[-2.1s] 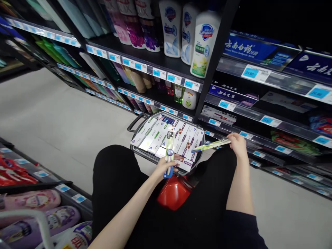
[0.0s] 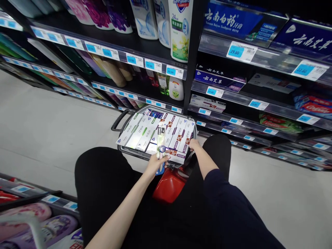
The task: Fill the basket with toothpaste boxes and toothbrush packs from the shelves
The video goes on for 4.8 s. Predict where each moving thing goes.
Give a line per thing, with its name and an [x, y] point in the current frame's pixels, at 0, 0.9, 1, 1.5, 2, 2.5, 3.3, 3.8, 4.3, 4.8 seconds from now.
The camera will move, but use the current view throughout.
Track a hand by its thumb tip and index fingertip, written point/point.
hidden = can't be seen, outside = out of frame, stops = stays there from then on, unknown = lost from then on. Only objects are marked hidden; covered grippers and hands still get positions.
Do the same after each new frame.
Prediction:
green and blue toothbrush pack: [161, 148] [162, 149] [163, 150] [171, 149] [174, 149] [174, 146] [176, 139] [174, 136] [175, 135] [173, 142]
left hand: [172, 157]/[170, 152] [168, 153]/[170, 152] [165, 149]/[170, 152] [172, 155]/[171, 154] [175, 161]/[169, 154] [164, 150]/[176, 158] [185, 164]/[186, 152] [249, 236]/[260, 224] [167, 146]/[165, 137] [169, 158]/[165, 156]

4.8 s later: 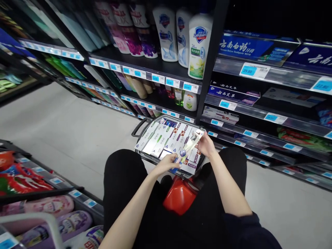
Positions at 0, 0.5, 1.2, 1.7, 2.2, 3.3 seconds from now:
green and blue toothbrush pack: [187, 150] [204, 142] [214, 153] [211, 151] hidden hidden
left hand: [182, 166]/[178, 163] [181, 159]/[181, 157] [177, 167]/[177, 154] stops
right hand: [202, 132]/[196, 135] [219, 129]/[219, 129] [223, 136]/[222, 134] [219, 137]/[218, 136] [214, 145]/[213, 144] [196, 157]/[198, 156]

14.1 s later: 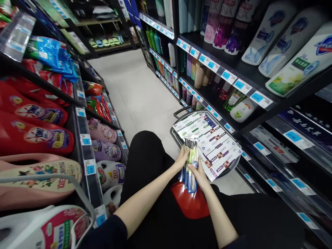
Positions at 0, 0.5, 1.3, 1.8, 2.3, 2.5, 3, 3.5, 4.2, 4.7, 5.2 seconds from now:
white-backed toothbrush pack: hidden hidden hidden hidden hidden hidden hidden hidden [206, 159] [214, 158] [205, 161]
left hand: [189, 147]/[189, 145] [196, 154]/[193, 145] stops
right hand: [189, 164]/[191, 157] [187, 165]/[191, 158] [187, 166]/[192, 157] [187, 166]/[191, 158] [187, 166]/[191, 158] [187, 166]/[191, 158] [187, 166]/[191, 158] [189, 163]/[191, 157] [197, 160]/[200, 154] [217, 154]/[211, 154] [204, 156]/[205, 159]

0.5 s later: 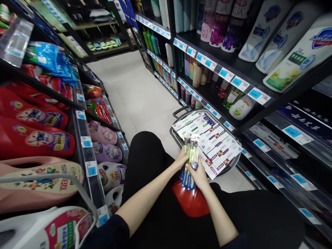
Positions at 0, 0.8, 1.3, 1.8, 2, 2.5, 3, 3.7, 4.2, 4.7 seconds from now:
white-backed toothbrush pack: hidden hidden hidden hidden hidden hidden hidden [206, 158] [214, 156] [204, 159]
right hand: [187, 164]/[191, 157] [187, 164]/[191, 156] [187, 165]/[191, 156] [187, 165]/[191, 157] [187, 165]/[191, 157] [187, 165]/[191, 157] [189, 162]/[191, 156] [197, 159]/[200, 153] [216, 152]/[211, 152] [203, 155]/[205, 157]

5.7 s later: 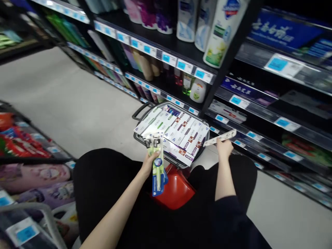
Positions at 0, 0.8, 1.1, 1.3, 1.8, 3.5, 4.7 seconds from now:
white-backed toothbrush pack: [220, 138] [209, 140] [207, 147] [205, 151] [209, 139] [209, 137] hidden
right hand: [218, 138]/[219, 141] [207, 146]/[207, 143] [197, 156]/[200, 147] [204, 154]/[205, 148] [204, 149]/[203, 147] [208, 141]/[206, 139] [163, 155]/[165, 150]

